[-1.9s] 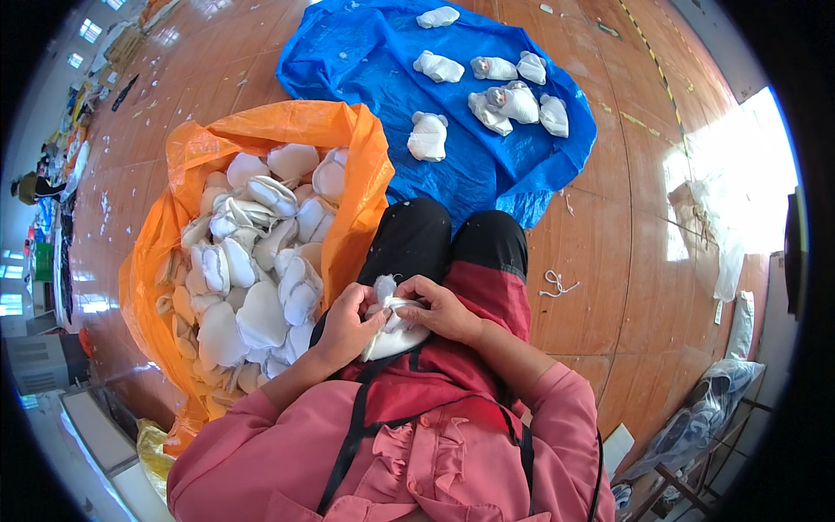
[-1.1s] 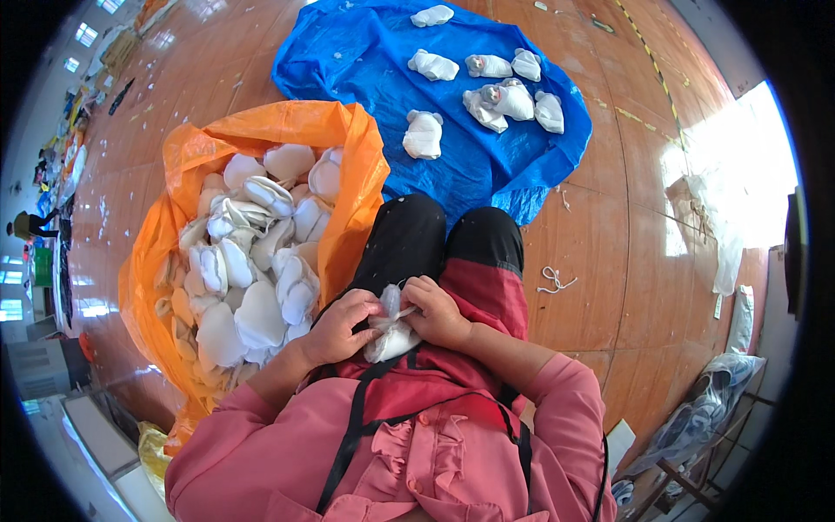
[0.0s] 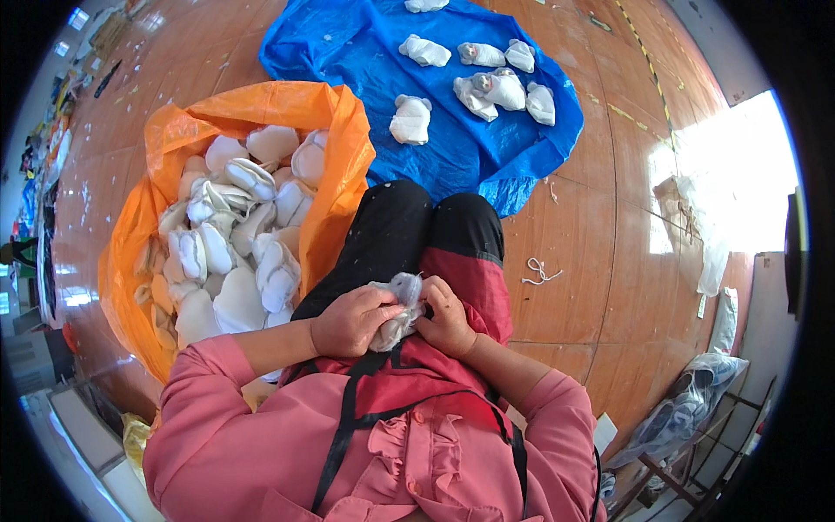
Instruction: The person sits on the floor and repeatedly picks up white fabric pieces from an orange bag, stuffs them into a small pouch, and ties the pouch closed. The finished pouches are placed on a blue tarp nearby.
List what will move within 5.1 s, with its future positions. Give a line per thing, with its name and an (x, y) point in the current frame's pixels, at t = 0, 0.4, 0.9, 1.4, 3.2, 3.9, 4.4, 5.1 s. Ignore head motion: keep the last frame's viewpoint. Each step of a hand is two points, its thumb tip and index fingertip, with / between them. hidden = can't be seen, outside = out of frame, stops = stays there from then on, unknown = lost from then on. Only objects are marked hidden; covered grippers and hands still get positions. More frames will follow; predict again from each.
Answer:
white and grey fabric pouch: (395, 313) (394, 306) (394, 301) (391, 306) (388, 292) (378, 285) (380, 288) (386, 283)
left hand: (389, 327)/(403, 311) (384, 333)/(403, 318) (387, 321)/(399, 299) (405, 300)/(416, 277) (405, 252)/(392, 250) (391, 233)/(386, 236) (391, 231)/(388, 234) (393, 221)/(392, 226)
right hand: (415, 318)/(417, 300) (414, 306)/(412, 290) (413, 299)/(413, 289) (411, 306)/(417, 292) (407, 274)/(410, 262) (397, 272)/(388, 256) (390, 275)/(392, 266) (390, 274)/(392, 250)

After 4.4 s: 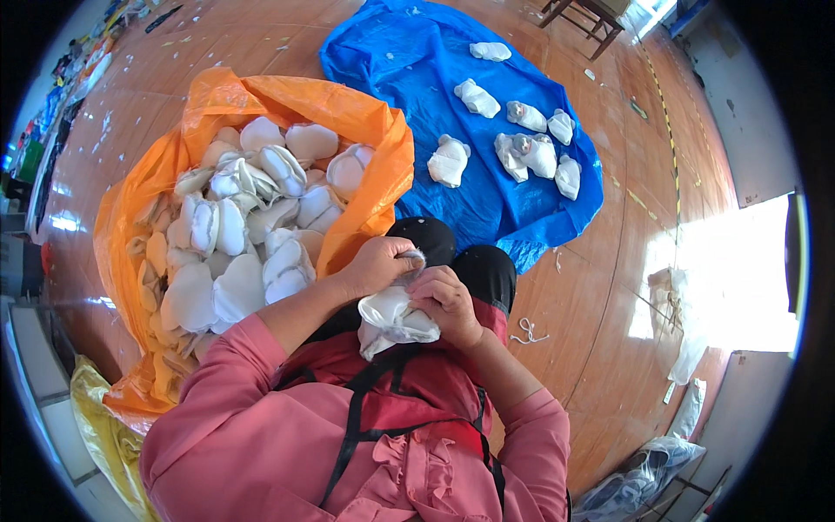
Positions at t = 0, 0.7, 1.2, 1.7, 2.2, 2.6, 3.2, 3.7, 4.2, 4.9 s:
white and grey fabric pouch: (395, 315) (401, 312) (403, 309) (406, 309) (416, 298) (423, 300) (423, 315) (422, 324) (416, 358) (414, 363)
left hand: (418, 264)/(414, 266) (421, 255)/(417, 260) (414, 240)/(415, 247) (419, 242)/(415, 254) (421, 239)/(418, 248) (421, 251)/(414, 256) (410, 313)/(424, 301) (416, 312)/(414, 303) (401, 371)/(385, 344) (408, 349)/(394, 339)
right hand: (410, 305)/(415, 298) (410, 305)/(416, 282) (413, 307)/(415, 287) (398, 301)/(419, 292) (415, 304)/(428, 308) (419, 317)/(433, 321) (420, 324)/(434, 325) (416, 328)/(431, 326) (421, 371)/(436, 368) (422, 366)/(432, 361)

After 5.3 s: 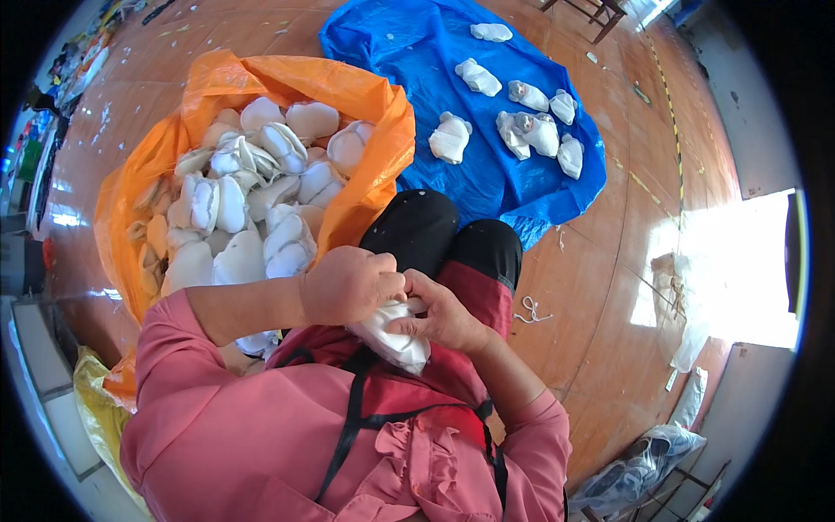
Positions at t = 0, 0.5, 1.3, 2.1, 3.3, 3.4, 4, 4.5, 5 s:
left hand: (394, 298)/(388, 295) (403, 279)/(388, 275) (403, 294)/(386, 287) (406, 293)/(392, 289) (398, 290)/(387, 294) (399, 292)/(388, 295) (395, 302)/(383, 298) (387, 286)/(375, 291) (392, 278)/(387, 280)
right hand: (389, 331)/(393, 299) (393, 311)/(406, 299) (400, 311)/(409, 317) (407, 313)/(414, 323) (408, 334)/(428, 338) (408, 335)/(427, 342) (403, 310)/(415, 309) (400, 324)/(420, 327) (404, 315)/(416, 319)

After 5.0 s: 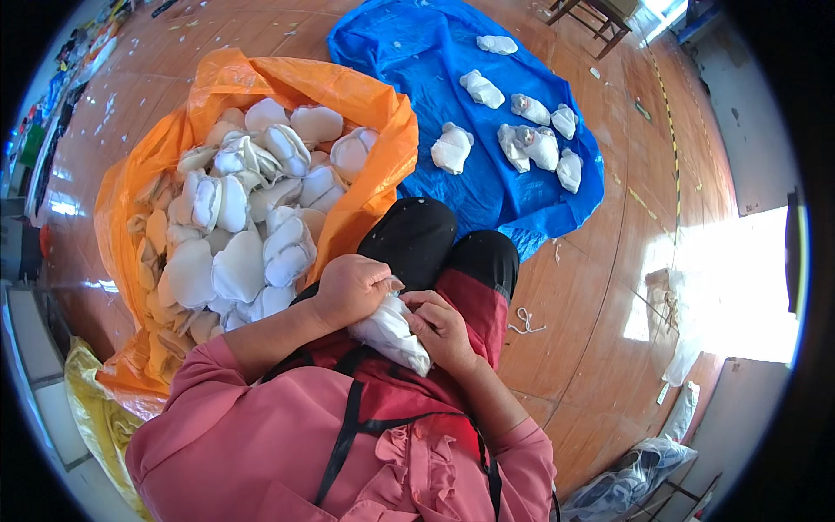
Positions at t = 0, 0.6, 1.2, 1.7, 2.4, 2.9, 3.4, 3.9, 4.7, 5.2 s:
white and grey fabric pouch: (389, 330) (393, 326) (397, 321) (396, 321) (417, 321) (422, 326) (421, 327) (412, 321) (408, 316) (403, 315)
left hand: (391, 284)/(386, 285) (403, 284)/(395, 285) (420, 274)/(403, 281) (419, 270)/(407, 274) (400, 340)/(415, 291) (420, 352)/(411, 305) (427, 336)/(405, 303) (417, 317)/(403, 291) (409, 310)/(402, 309) (401, 312)/(394, 308)
right hand: (401, 321)/(414, 325) (391, 333)/(407, 296) (402, 323)/(414, 297) (393, 324)/(409, 288) (417, 327)/(426, 308) (417, 335)/(422, 313) (425, 336)/(424, 311) (408, 331)/(416, 309) (399, 324)/(416, 302) (396, 321)/(417, 302)

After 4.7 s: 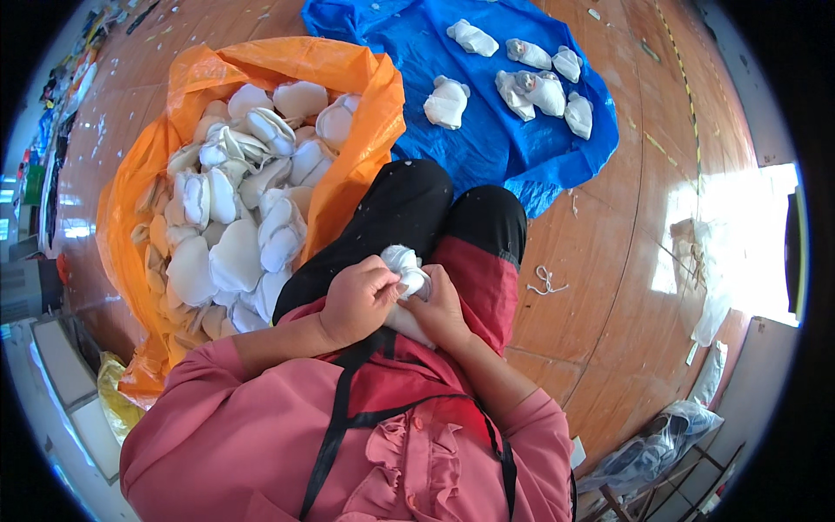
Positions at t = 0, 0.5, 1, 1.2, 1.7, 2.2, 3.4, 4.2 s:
white and grey fabric pouch: (406, 290) (401, 289) (404, 292) (403, 295) (407, 302) (407, 297) (426, 326) (443, 334)
left hand: (403, 285)/(395, 284) (396, 287)/(387, 283) (399, 299)/(405, 275) (396, 303)/(400, 275) (388, 318)/(402, 289) (394, 295)/(403, 284) (414, 361)/(453, 301) (425, 358)/(464, 309)
right hand: (399, 299)/(417, 273) (396, 295)/(418, 272) (394, 297)/(416, 280) (397, 302)/(414, 282) (416, 314)/(415, 298) (420, 307)/(419, 296) (445, 336)/(442, 339) (461, 350)/(461, 349)

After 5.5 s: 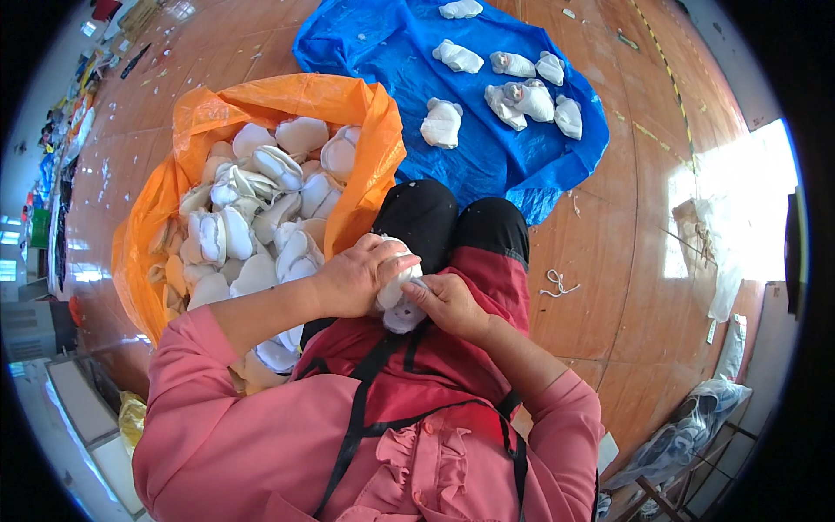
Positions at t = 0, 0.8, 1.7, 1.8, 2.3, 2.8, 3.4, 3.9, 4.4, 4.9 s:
white and grey fabric pouch: (399, 288) (415, 266) (415, 259) (414, 259) (417, 252) (425, 245) (421, 250) (422, 264) (415, 272) (415, 277)
left hand: (388, 296)/(417, 261) (410, 275)/(402, 252) (407, 267)/(401, 251) (407, 266)/(401, 249) (408, 260)/(401, 242) (421, 256)/(409, 244) (419, 260)/(410, 246) (426, 287)/(408, 240) (414, 284)/(401, 245) (405, 285)/(392, 271)
right hand: (406, 288)/(406, 302) (446, 240)/(436, 248) (424, 277)/(441, 256) (424, 273)/(439, 256) (441, 240)/(437, 246) (431, 246)/(450, 226) (439, 233)/(443, 231) (445, 249)/(448, 241) (440, 250)/(431, 241) (444, 234)/(430, 237)

